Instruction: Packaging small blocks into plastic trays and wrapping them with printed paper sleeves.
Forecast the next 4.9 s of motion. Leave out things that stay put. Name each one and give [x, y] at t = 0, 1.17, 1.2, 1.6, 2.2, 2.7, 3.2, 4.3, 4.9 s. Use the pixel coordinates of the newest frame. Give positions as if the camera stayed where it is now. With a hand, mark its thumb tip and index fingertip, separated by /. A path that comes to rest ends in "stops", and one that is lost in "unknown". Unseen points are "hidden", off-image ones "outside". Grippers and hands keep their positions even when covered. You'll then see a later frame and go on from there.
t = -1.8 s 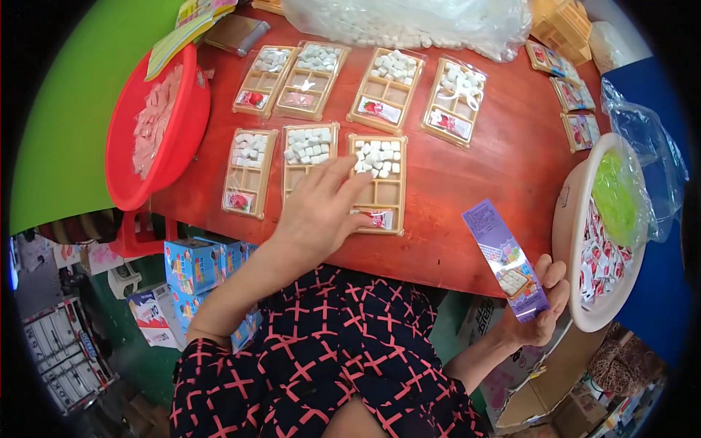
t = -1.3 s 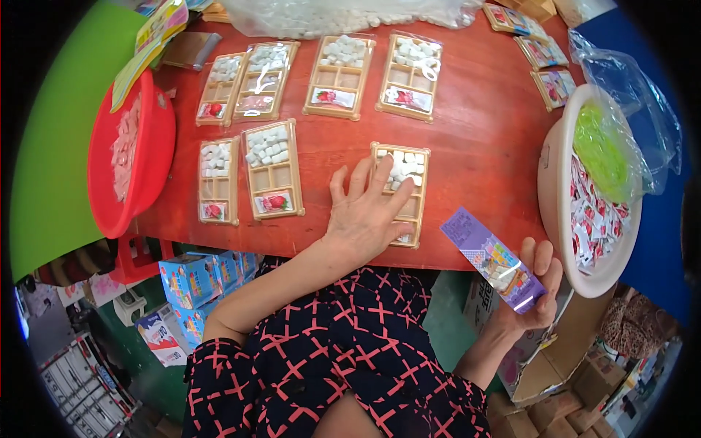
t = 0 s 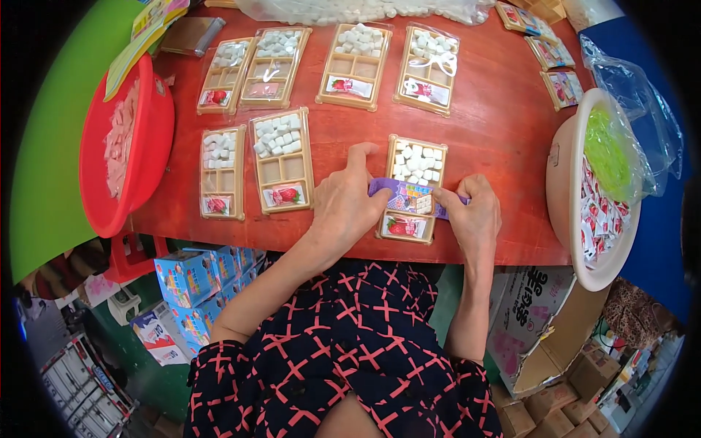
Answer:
tan plastic tray of white blocks: [414, 189] [433, 244] [434, 241] [426, 231] [383, 291] [380, 288] [394, 267] [528, 18] [528, 18]
purple printed label strip: [414, 198] [419, 253] [419, 251] [418, 249] [371, 270] [386, 270] hidden [529, 20] [529, 20]
yellow backing sheet of labels: [145, 42] [145, 42] [145, 42] [145, 42] [145, 42] [145, 42] [145, 42] [154, 32] [46, 119]
left hand: [383, 190]/[366, 154] [388, 240]/[389, 225] [390, 240]/[392, 226] [404, 246]/[407, 231] [371, 267]/[373, 265] [379, 258]/[387, 252] [379, 245]/[384, 229] [133, 56]/[129, 66] [57, 114]/[53, 116]
right hand: [441, 192]/[466, 207] [440, 264]/[448, 290] [441, 262]/[449, 289] [436, 250]/[455, 275] [422, 275]/[425, 267] [397, 264]/[401, 253] [389, 268]/[390, 237] [513, 80]/[524, 63] unknown

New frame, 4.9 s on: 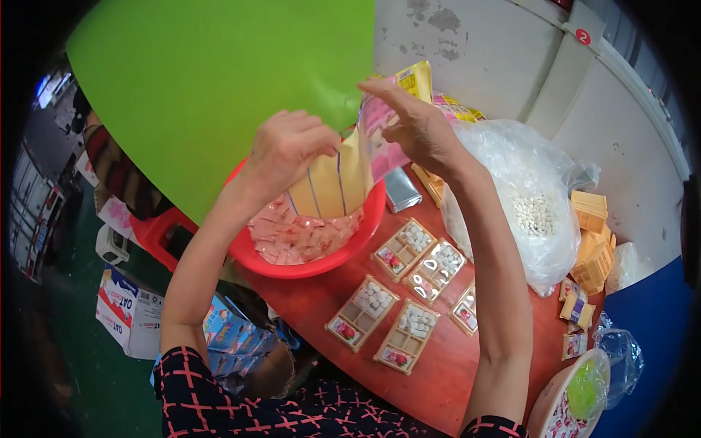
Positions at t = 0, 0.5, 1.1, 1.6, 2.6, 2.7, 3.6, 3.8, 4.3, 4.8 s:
pink printed label strip: [378, 140] [376, 169] [377, 179] [369, 179] [378, 189] [376, 192] [414, 149] [501, 185] [516, 382] [483, 413]
yellow backing sheet of labels: [353, 159] [331, 177] [323, 198] [301, 203] [316, 216] [317, 217] [347, 178] [316, 121] [346, 140] [378, 150]
left hand: [329, 145]/[328, 143] [290, 147]/[286, 137] [348, 146]/[341, 140] [343, 131]/[340, 136] [362, 171]/[356, 174] [365, 171]/[357, 173] [336, 148]/[327, 137] [284, 86]/[275, 79] [355, 92]/[346, 82] [503, 321]/[523, 299]
right hand: [397, 134]/[373, 95] [378, 136]/[383, 132] [368, 141]/[364, 138] [378, 156]/[350, 135] [381, 158]/[384, 134] [382, 158]/[384, 136] [420, 170]/[425, 173] [543, 248]/[548, 246] [543, 413]/[538, 402] [528, 427]/[520, 430]

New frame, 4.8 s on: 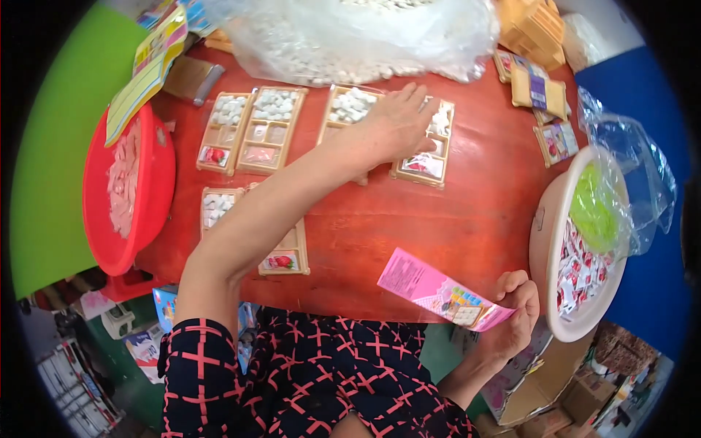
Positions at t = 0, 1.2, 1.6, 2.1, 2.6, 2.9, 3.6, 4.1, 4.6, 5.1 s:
tan plastic tray of white blocks: [426, 141] [429, 250] [429, 250] [425, 256] [425, 306] [422, 314] [439, 301] [430, 307] [399, 351] [402, 352]
pink printed label strip: [446, 293] [422, 306] [426, 259] [420, 265] [413, 315] [413, 318] [426, 306] [416, 319] [410, 330] [409, 333]
left hand: [428, 139]/[439, 97] [405, 304]/[401, 255] [409, 248]/[397, 215] [405, 256]/[397, 228] [406, 302]/[407, 287] [405, 304]/[410, 286] [415, 300]/[404, 288] [395, 302]/[400, 296] [389, 329]/[390, 323] [391, 315]/[396, 310]
right hand: [522, 311]/[515, 308] [484, 314]/[485, 315] [458, 255]/[480, 277] [445, 257]/[469, 277] [434, 315]/[441, 339] [434, 318]/[440, 343] [451, 309]/[461, 334] [436, 343]/[457, 336] [416, 333]/[422, 325] [408, 318]/[421, 294]

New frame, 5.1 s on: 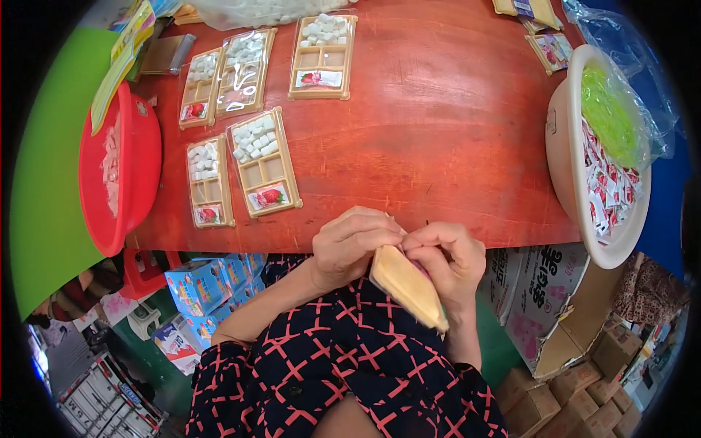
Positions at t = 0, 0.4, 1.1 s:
tan plastic tray of white blocks: [409, 285] [402, 179] hidden
pink printed label strip: [417, 264] [402, 210] hidden
left hand: [395, 245]/[398, 236] [382, 207]/[386, 188] [109, 94]/[113, 104]
right hand: [414, 247]/[425, 215] [402, 206]/[410, 169] [491, 55]/[504, 39]

